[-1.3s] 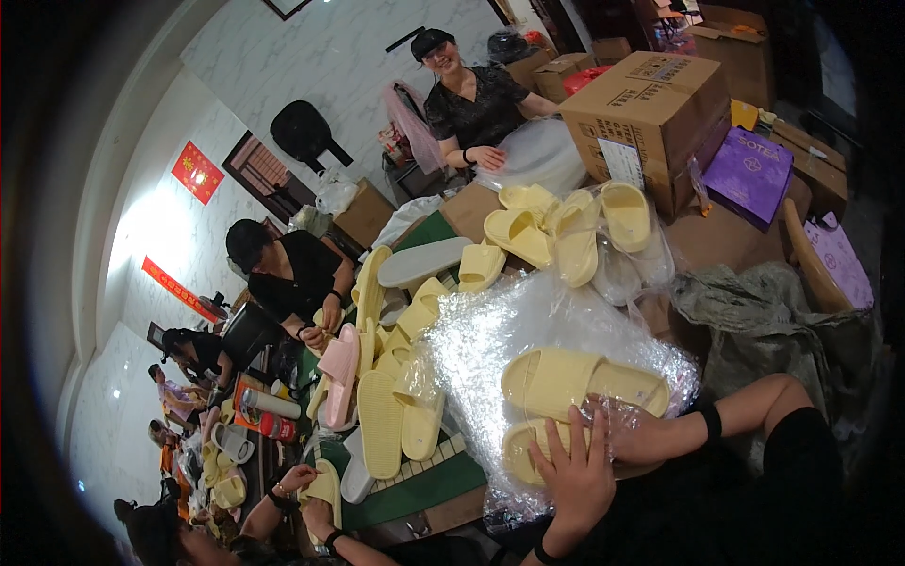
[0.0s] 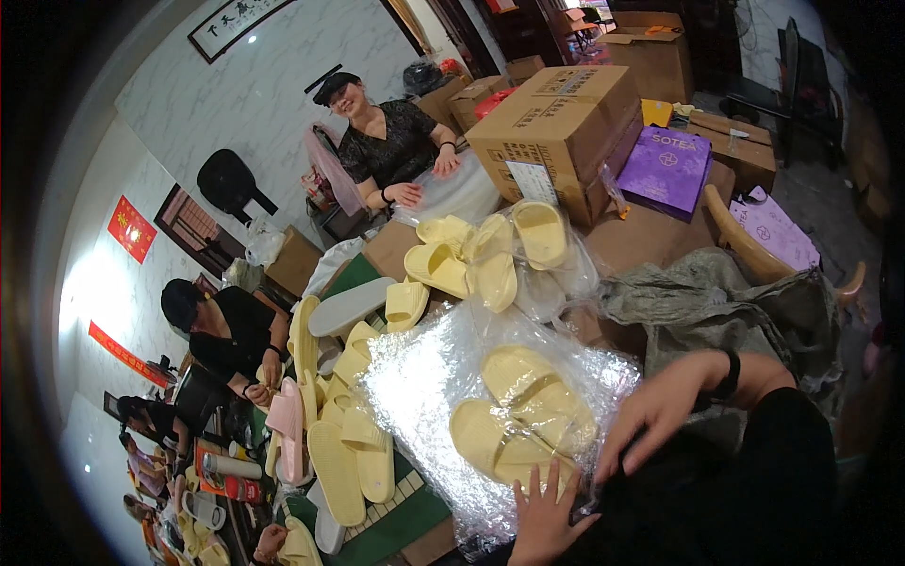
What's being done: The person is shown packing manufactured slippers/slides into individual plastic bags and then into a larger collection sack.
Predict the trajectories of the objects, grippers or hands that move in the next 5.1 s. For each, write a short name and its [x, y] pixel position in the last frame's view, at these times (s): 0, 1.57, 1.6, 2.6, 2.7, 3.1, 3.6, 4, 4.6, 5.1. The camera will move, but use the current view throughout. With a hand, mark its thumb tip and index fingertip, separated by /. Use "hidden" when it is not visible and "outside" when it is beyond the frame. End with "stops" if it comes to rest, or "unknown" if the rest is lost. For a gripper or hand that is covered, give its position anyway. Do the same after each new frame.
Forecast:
bagged pair of yellow slippers: [523, 420] [513, 438] [512, 440] [509, 337] [498, 296] [641, 206] [755, 278] [763, 415] [758, 393] [759, 380]
bagged yellow and grey slippers: [523, 260] [507, 254] [504, 253] [486, 257] hidden hidden hidden hidden hidden hidden
grey-green woven sack: [735, 318] [735, 318] [735, 318] [735, 318] [735, 318] [769, 417] [772, 441] [634, 358] [733, 339] [723, 337]
left hand: [591, 504]/[581, 465] [533, 493]/[525, 474] [534, 486]/[525, 467] [627, 441]/[630, 419] [684, 436]/[703, 411] [746, 376]/[754, 338] [731, 417]/[729, 411] [688, 459]/[686, 430] [719, 454]/[729, 449] [710, 462]/[713, 445]
right hand: [634, 473]/[606, 481] [551, 211]/[541, 196] [545, 205]/[533, 190] [550, 284]/[510, 273] [573, 244]/[539, 229] [796, 152]/[790, 116] [878, 262]/[874, 232] [826, 322]/[822, 303] [777, 381]/[772, 353] [773, 345]/[764, 336]

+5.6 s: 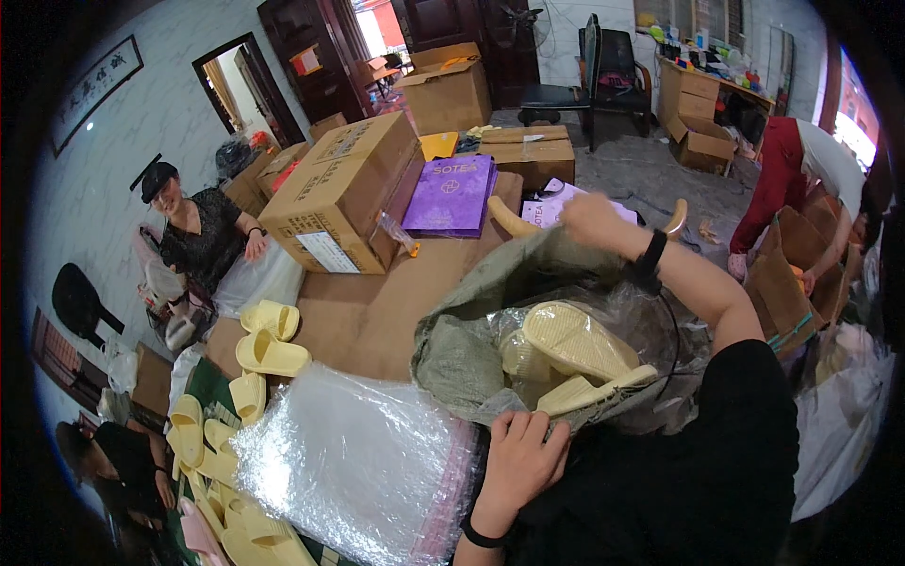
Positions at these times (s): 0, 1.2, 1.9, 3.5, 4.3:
grey-green woven sack: [537, 318] [434, 383] stops
pair of yellow slippers: hidden outside outside [327, 479] [343, 475]
left hand: [562, 441]/[563, 428] [489, 350]/[474, 326] [315, 564]/outside [367, 503]/[353, 503] [445, 503]/[417, 491]
right hand: [569, 226]/[572, 223] outside [447, 504]/[415, 505] [405, 427]/[381, 396] [386, 460]/[378, 447]

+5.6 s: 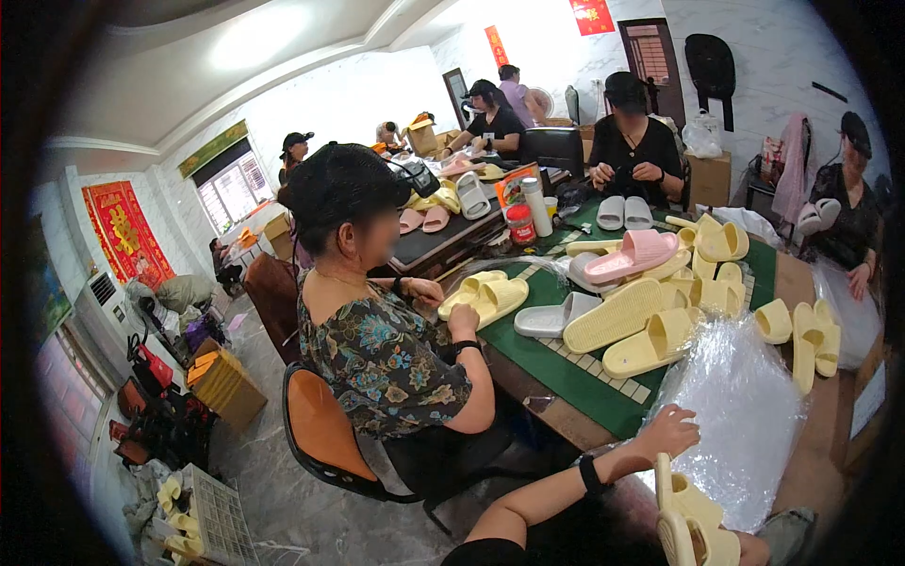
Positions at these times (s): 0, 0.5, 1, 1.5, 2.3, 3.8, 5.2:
pair of yellow slippers: [693, 524] [728, 497] [733, 480] [736, 451] [743, 426] [835, 413] [821, 426]
clear plastic bag: [721, 417] [725, 404] [734, 430] [727, 437] [728, 432] [831, 420] [819, 435]
pair of yellow slippers: [615, 314] [615, 314] [615, 314] [615, 314] [615, 314] [615, 314] [639, 303]
left hand: [685, 446]/[693, 438] [714, 439]/[721, 424] [705, 492]/[726, 481] [669, 478]/[679, 450] [655, 477]/[670, 462] outside [643, 318]/[632, 279]
right hand: outside/[703, 535] [731, 529]/[736, 516] [719, 505]/[732, 494] [702, 504]/[721, 481] [705, 506]/[713, 505] [822, 436]/[807, 439] [680, 485]/[707, 456]

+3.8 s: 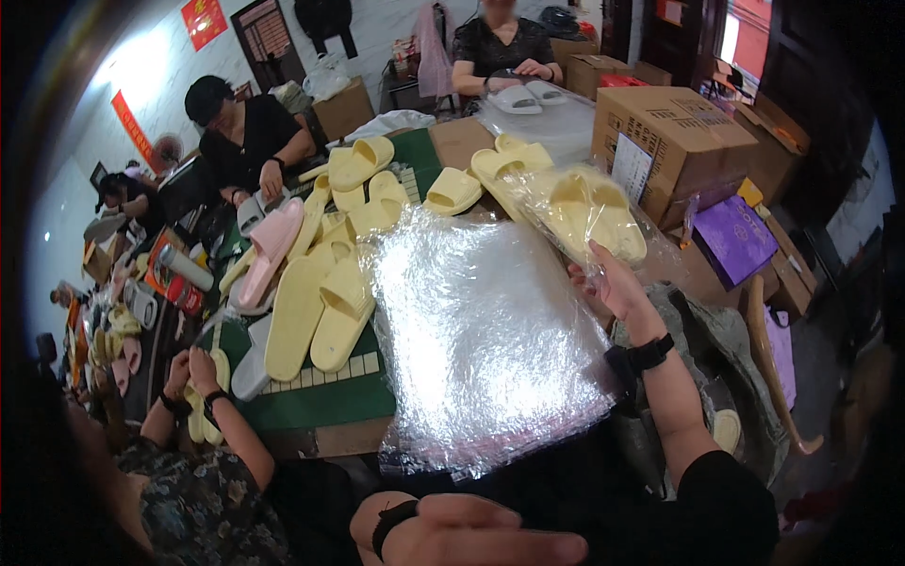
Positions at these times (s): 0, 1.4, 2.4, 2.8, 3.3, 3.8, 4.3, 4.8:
pair of yellow slippers: [591, 215] [586, 236] stops
clear plastic bag: [591, 224] [590, 245] stops
pair of yellow slippers: [294, 314] [306, 293] [283, 270] [266, 247] [231, 213] [337, 194] [461, 306] [479, 338]
left hand: outside [310, 310]/[271, 288] [258, 293]/[267, 290] [235, 271]/[247, 260] [185, 259]/[209, 232] [325, 270]/[358, 229] [442, 342]/[465, 307] [454, 397]/[447, 382]
right hand: [593, 244]/[578, 256] [490, 393]/[488, 351] [485, 392]/[485, 350] unknown

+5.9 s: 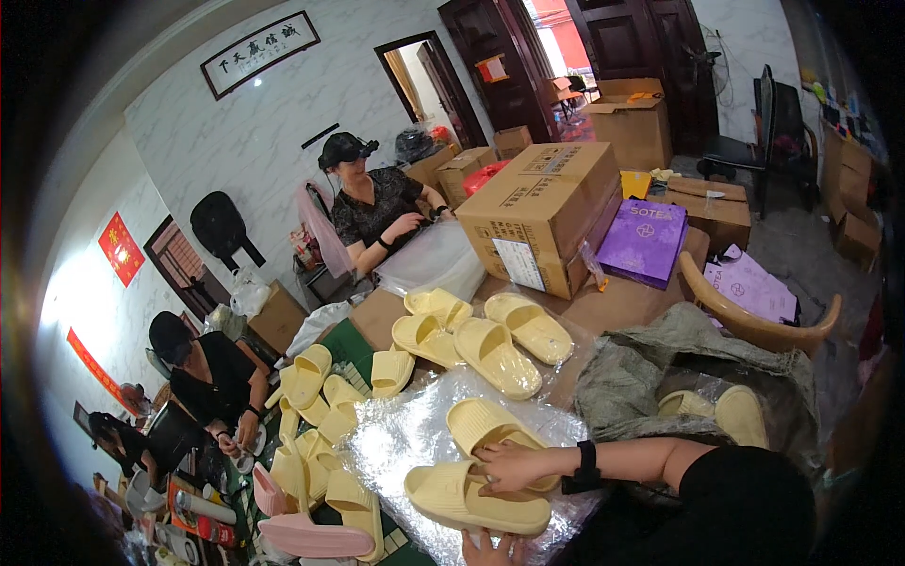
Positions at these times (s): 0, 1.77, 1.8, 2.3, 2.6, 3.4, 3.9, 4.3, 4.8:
pair of yellow slippers: [488, 474] outside outside [546, 536] [548, 500] [492, 452] [472, 454] [461, 443] [461, 443]
left hand: [521, 542]/[513, 528] [488, 533]/[471, 514] [484, 532]/[467, 515] [445, 530]/[431, 514] [458, 531]/[444, 514] [527, 529]/[469, 532] [529, 522]/[486, 515] [532, 523]/[491, 509] [526, 519]/[488, 507]
right hand: [483, 494]/[469, 471] [613, 543]/[574, 561] [612, 544]/[574, 561] [575, 529]/[568, 526] [566, 509]/[570, 495] [496, 479]/[489, 452] [518, 502]/[518, 487] [525, 507]/[518, 488] [531, 510]/[536, 496]

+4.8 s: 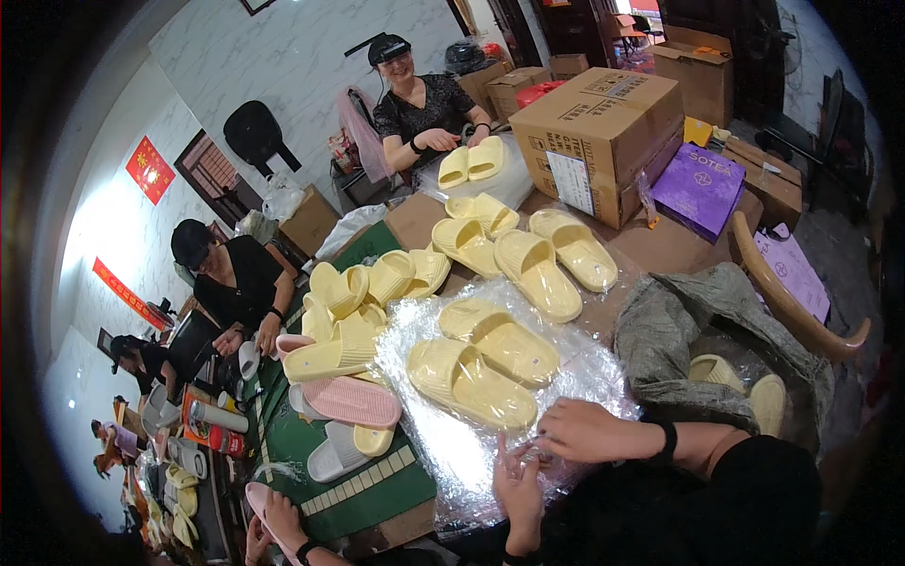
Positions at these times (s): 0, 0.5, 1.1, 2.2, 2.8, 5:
pair of yellow slippers: [484, 362] [509, 389] [499, 288] [537, 221] stops
clear plastic bag: [495, 382] [514, 390] [507, 295] [554, 218] stops
pair of pink slippers: [345, 398] [345, 398] [345, 398] [345, 398] [335, 393] [357, 368]
left hand: [536, 455]/[501, 435] [538, 467]/[495, 439] [566, 458]/[549, 430] [444, 439]/[422, 419] [404, 391]/[362, 384] [386, 492]/[319, 474]
right hand: [544, 447]/[551, 432] [558, 424]/[523, 437] [508, 327]/[494, 303] [539, 455]/[511, 434] stops

